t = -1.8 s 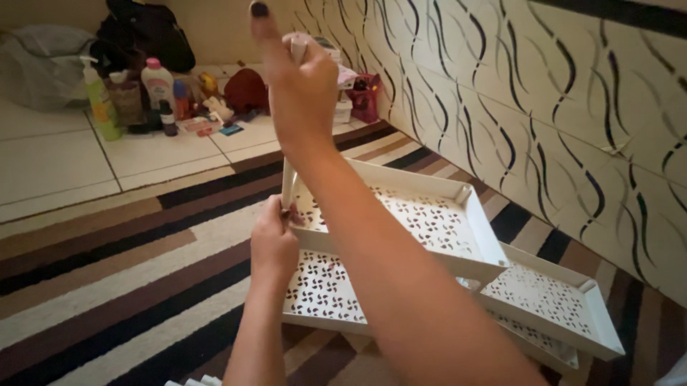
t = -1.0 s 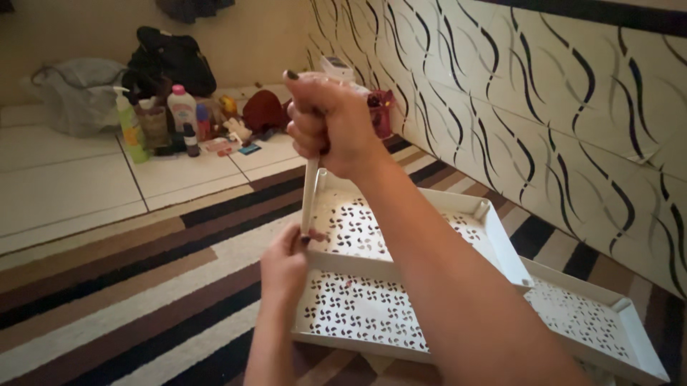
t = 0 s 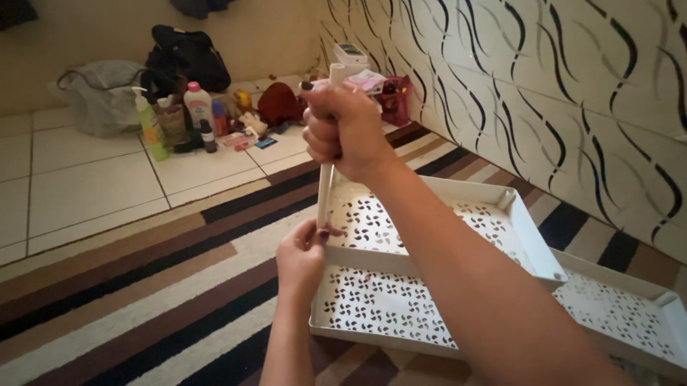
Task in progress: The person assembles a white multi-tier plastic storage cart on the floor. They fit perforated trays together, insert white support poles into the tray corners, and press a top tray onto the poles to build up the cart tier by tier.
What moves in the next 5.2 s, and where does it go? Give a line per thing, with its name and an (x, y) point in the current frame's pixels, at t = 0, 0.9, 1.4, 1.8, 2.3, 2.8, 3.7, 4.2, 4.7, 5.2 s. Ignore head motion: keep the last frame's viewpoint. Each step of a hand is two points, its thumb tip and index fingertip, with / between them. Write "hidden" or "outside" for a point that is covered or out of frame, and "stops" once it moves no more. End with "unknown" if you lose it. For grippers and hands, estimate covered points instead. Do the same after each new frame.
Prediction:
white two-tier perforated cart: (408, 263) (431, 265) (424, 266) (424, 266) (424, 266) (424, 266) (394, 263) (394, 266) (393, 260) (397, 260)
white support pole: (328, 150) (328, 144) (332, 167) stops
white support pole: hidden hidden hidden hidden outside (472, 293) (592, 198) stops
left hand: (321, 230)/(333, 222) (340, 227)/(324, 201) (371, 254)/(387, 244) (364, 354)/(370, 354) (364, 326)/(375, 315) (459, 245)/(476, 229) (519, 268)/(518, 261) (536, 275)/(535, 261) (522, 274)/(520, 262) (533, 264)/(534, 260)
right hand: (311, 86)/(339, 114) (323, 191)/(326, 182) (327, 314)/(333, 300) outside (315, 384)/(320, 383) (449, 303)/(459, 298) (575, 184)/(585, 214) (565, 206)/(582, 230) (587, 158)/(578, 189) (583, 172)/(595, 197)

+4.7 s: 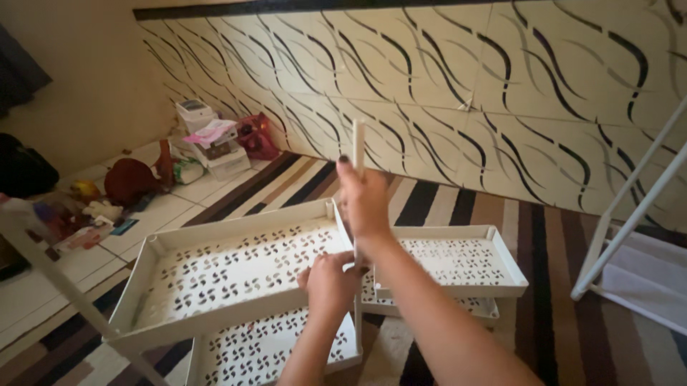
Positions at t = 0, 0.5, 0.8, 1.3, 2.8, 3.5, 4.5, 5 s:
white support pole: (359, 193) (358, 193) (356, 196) (358, 187) (367, 180) (366, 180) hidden hidden
left hand: (361, 269)/(359, 259) (363, 258)/(365, 253) (363, 259)/(368, 259) (367, 262)/(369, 257) (375, 255)/(368, 259) (317, 283)/(331, 255) outside outside
right hand: (340, 162)/(346, 189) (338, 174)/(357, 192) (336, 157)/(343, 179) (344, 163)/(362, 178) (351, 165)/(357, 187) (347, 181)/(377, 158) outside outside

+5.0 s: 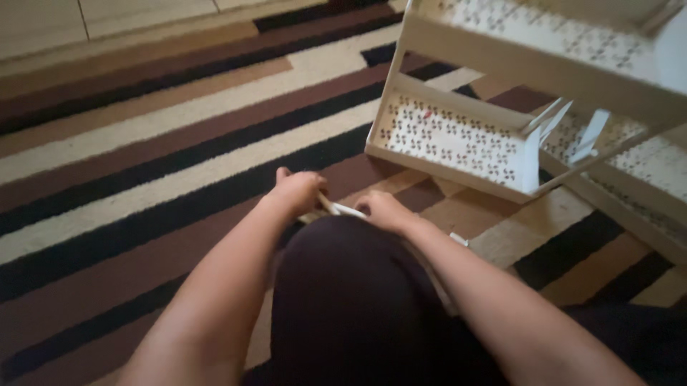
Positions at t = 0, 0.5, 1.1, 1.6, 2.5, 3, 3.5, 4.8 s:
white two-tier perforated cart: (515, 80) (515, 80) (496, 76) (510, 59) (542, 59) (519, 60) (525, 61) (526, 63)
white support pole: (370, 222) (479, 108) outside outside outside outside outside outside
left hand: (318, 208)/(324, 200) (416, 41)/(422, 16) (665, 133)/(677, 65) (583, 120)/(576, 112) (507, 110)/(522, 66) (612, 86)/(612, 80) (634, 78)/(628, 72) (640, 83)/(622, 81)
right hand: (356, 215)/(354, 208) (467, 92)/(455, 96) outside outside outside outside outside outside

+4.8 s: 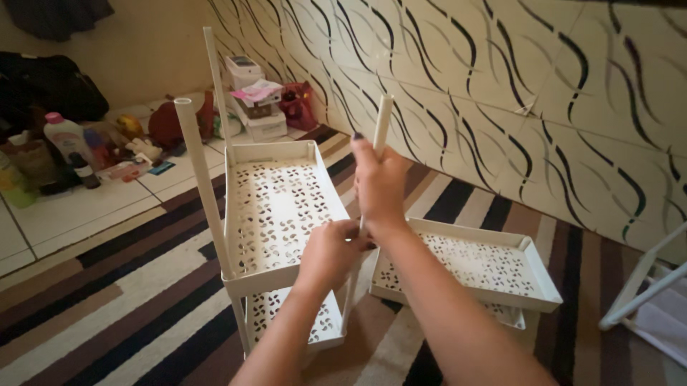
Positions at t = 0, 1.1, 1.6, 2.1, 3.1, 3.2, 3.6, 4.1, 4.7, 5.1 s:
white support pole: (374, 166) (370, 170) (371, 170) (370, 176) (377, 172) (377, 172) (384, 156) (384, 162) (384, 159) (377, 171)
left hand: (369, 238)/(362, 238) (364, 237)/(361, 236) (367, 240)/(356, 245) (363, 244)/(358, 245) (374, 242)/(364, 236) (375, 241)/(374, 235) (376, 235)/(371, 228) (376, 236)/(380, 226) (372, 241)/(378, 233) (371, 242)/(372, 237)
right hand: (359, 136)/(362, 166) (354, 150)/(357, 169) (357, 156)/(372, 173) (356, 158)/(373, 179) (366, 149)/(377, 165) (366, 147)/(384, 169) (378, 139)/(391, 162) (380, 137)/(399, 163) (380, 139)/(396, 167) (370, 147)/(382, 168)

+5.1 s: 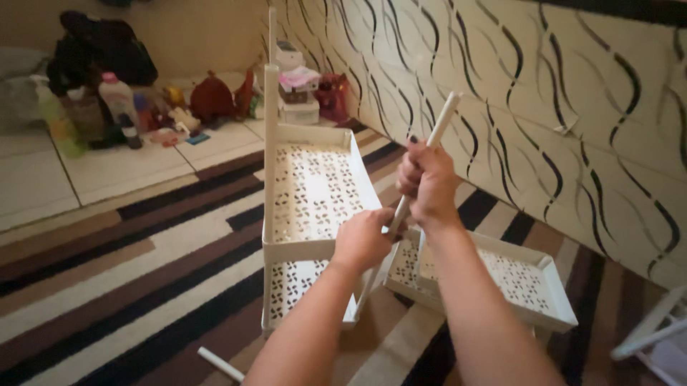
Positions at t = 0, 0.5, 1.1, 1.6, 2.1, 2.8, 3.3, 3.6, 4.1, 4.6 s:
white two-tier perforated cart: (317, 225) (316, 225) (313, 228) (318, 229) (316, 223) (301, 229) (301, 230) (299, 214) (294, 236) (297, 243)
white support pole: (272, 48) (272, 48) (272, 48) (272, 48) (272, 48) (272, 48) (272, 48) (272, 48) (425, 131) (420, 125)
white support pole: (423, 163) (418, 169) (282, 175) (287, 184) (259, 168) (172, 126) stops
left hand: (398, 234)/(399, 230) (366, 245)/(378, 235) (258, 230)/(269, 226) (295, 240)/(313, 200) (287, 240)/(295, 228) (228, 215)/(167, 188) (367, 248)/(361, 246) (360, 247)/(351, 249) (417, 254)/(411, 217) (418, 253)/(412, 220)
right hand: (414, 141)/(422, 163) (407, 140)/(413, 159) (284, 177)/(286, 182) (337, 192)/(342, 200) (372, 232)/(367, 208) (370, 218)/(377, 194) (391, 231)/(403, 208) (373, 237)/(385, 210) (418, 115)/(427, 114) (425, 97)/(422, 114)

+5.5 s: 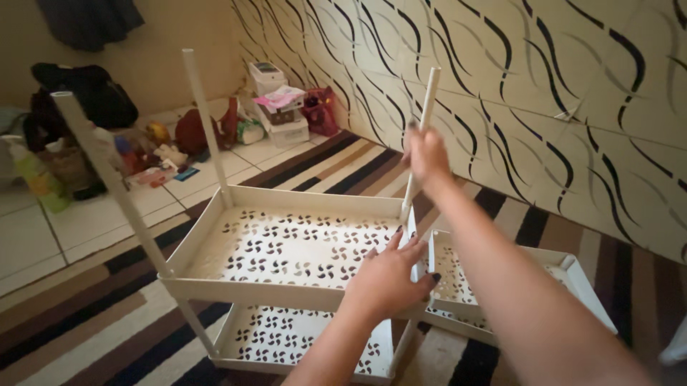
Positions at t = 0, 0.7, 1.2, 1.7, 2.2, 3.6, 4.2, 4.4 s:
white two-tier perforated cart: (301, 281) (315, 282) (315, 282) (315, 282) (315, 282) (302, 283) (295, 286) (294, 287)
white support pole: (420, 139) (416, 166) stops
white support pole: hidden outside outside outside outside (460, 205) (442, 213) (452, 210)
left hand: (430, 282)/(422, 243) (216, 339)/(232, 320) outside outside outside/(274, 374) (414, 282)/(413, 270) (429, 294)/(415, 280) (428, 293)/(420, 279)
right hand: (410, 125)/(409, 140) (248, 294)/(237, 285) outside outside outside (424, 193)/(434, 224) (412, 210)/(414, 231) (418, 209)/(428, 238)

